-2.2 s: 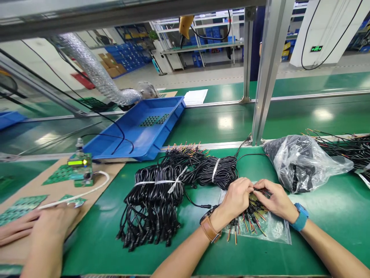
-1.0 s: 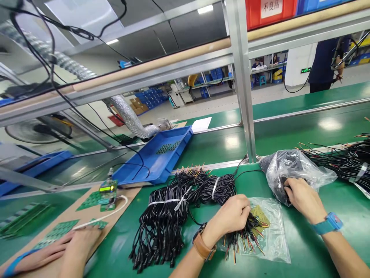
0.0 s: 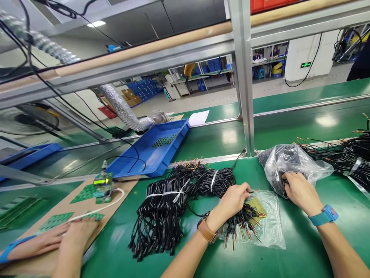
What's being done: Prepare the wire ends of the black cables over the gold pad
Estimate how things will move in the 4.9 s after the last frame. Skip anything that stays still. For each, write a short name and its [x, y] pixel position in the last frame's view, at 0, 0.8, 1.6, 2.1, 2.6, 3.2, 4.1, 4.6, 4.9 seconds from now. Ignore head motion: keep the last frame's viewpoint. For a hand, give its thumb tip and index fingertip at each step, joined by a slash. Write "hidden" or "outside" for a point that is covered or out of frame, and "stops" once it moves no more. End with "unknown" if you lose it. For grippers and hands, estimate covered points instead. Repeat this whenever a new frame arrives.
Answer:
small black grommet: hidden [265, 193] [267, 190] [268, 188] [257, 191] [255, 192] stops
left hand: [248, 193]/[251, 194] [250, 196]/[250, 202] [250, 197]/[250, 201] [250, 198]/[251, 199] [254, 204]/[252, 194] [251, 196]/[252, 201] [251, 197]/[252, 203] stops
right hand: [289, 183]/[283, 180] [266, 195]/[263, 196] [259, 192]/[260, 199] [261, 187]/[260, 189] [258, 189]/[256, 190] [255, 191]/[254, 194] [255, 193]/[254, 194] stops

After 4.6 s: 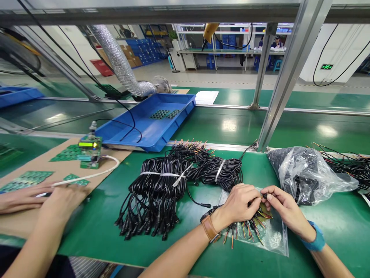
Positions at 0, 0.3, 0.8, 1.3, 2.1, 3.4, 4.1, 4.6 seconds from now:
left hand: [258, 198]/[257, 204] [259, 199]/[258, 204] [258, 198]/[256, 204] [258, 197]/[256, 203] [254, 191]/[254, 196] [253, 191]/[256, 197] [250, 193]/[253, 200] [249, 194]/[253, 200]

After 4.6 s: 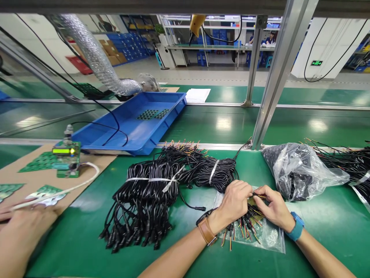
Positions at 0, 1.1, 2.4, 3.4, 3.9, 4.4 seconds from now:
black cable with stripped wire ends: [238, 151] [238, 151] [238, 151] [237, 153] [253, 161] [256, 193]
left hand: [245, 194]/[249, 200] [246, 192]/[249, 199] [246, 192]/[251, 193] [251, 148]/[247, 142] [252, 160]/[253, 162] [252, 193]/[253, 194]
right hand: [255, 197]/[256, 200] [255, 196]/[255, 198] [296, 178]/[291, 180] [290, 181]/[288, 184] [289, 181]/[287, 182] [291, 183]/[289, 185]

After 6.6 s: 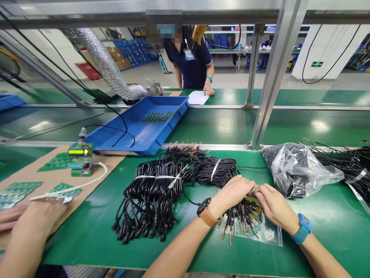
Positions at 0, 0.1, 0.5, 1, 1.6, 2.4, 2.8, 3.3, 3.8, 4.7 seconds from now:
small black grommet: hidden hidden hidden hidden [266, 183] [261, 188] [258, 189] [254, 189] hidden hidden
left hand: [250, 190]/[249, 194] [250, 191]/[249, 194] [246, 187]/[246, 194] [248, 188]/[245, 194] [254, 188]/[254, 188] [255, 190]/[255, 192] [255, 192]/[256, 189] [246, 187]/[250, 192] [250, 186]/[251, 188] [246, 187]/[250, 193]
right hand: [257, 194]/[257, 200] [257, 194]/[257, 200] [262, 190]/[259, 196] [259, 192]/[257, 199] [267, 185]/[264, 182] [263, 190]/[259, 188] [261, 192]/[258, 188] [257, 191]/[254, 194] [255, 190]/[254, 188] [254, 191]/[252, 191]

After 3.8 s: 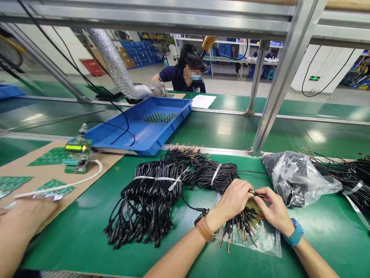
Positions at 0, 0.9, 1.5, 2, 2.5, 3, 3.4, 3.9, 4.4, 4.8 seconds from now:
black cable with stripped wire ends: [249, 171] [249, 171] [249, 171] [249, 171] [249, 171] [249, 171] [249, 171] [249, 171] [261, 174] [253, 198]
left hand: [250, 192]/[251, 195] [246, 193]/[250, 200] [245, 194]/[248, 201] [247, 192]/[250, 198] [245, 193]/[248, 200] [246, 192]/[249, 198] [248, 192]/[249, 198] [249, 192]/[255, 188] [256, 178]/[259, 177] [247, 193]/[249, 198]
right hand: [255, 197]/[253, 195] [254, 198]/[252, 197] [253, 200]/[252, 201] [253, 198]/[252, 197] [252, 199]/[250, 198] [264, 199]/[262, 193] [286, 186]/[283, 185] [289, 190]/[284, 186] stops

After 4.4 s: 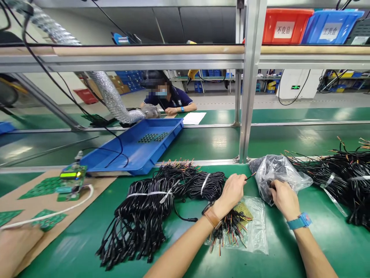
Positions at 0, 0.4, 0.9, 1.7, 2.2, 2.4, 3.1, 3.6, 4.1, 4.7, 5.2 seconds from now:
black cable with stripped wire ends: [247, 178] [241, 202] [240, 204] [240, 203] [240, 203] [240, 203] [240, 202] [240, 202] [240, 202] [242, 202] [244, 203]
left hand: [244, 183]/[247, 182] [236, 198]/[238, 202] [237, 200]/[237, 207] [235, 199]/[237, 206] [236, 201]/[236, 206] [237, 201]/[236, 206] [236, 200]/[237, 205] [237, 199]/[237, 205] [236, 199]/[236, 205] [239, 201]/[238, 204] [245, 204]/[245, 204]
right hand: [274, 188]/[272, 186] [275, 188]/[272, 186] [275, 189]/[272, 185] [275, 191]/[272, 189] [276, 187]/[273, 185] [273, 184]/[272, 184] [248, 204]/[244, 205] [246, 204]/[244, 207] [246, 202]/[244, 206] [252, 195]/[251, 196] [252, 193]/[252, 192]

